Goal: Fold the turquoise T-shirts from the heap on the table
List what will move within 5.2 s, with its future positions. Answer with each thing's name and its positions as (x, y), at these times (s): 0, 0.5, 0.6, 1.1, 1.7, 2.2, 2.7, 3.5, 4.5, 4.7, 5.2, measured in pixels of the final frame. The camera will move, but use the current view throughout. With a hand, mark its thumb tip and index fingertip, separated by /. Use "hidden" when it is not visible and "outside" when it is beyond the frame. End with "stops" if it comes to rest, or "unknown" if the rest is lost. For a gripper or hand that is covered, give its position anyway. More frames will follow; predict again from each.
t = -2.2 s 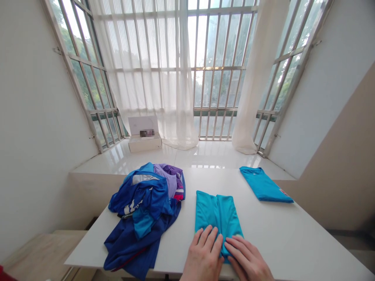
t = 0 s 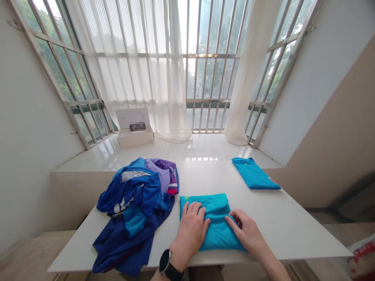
right hand: (226, 215)/(228, 221) (224, 213)/(219, 207) (222, 212)/(219, 211) (225, 205)/(227, 200) (226, 202)/(231, 213) (218, 208)/(217, 199) (219, 217)/(214, 209) (221, 217)/(220, 217) unknown

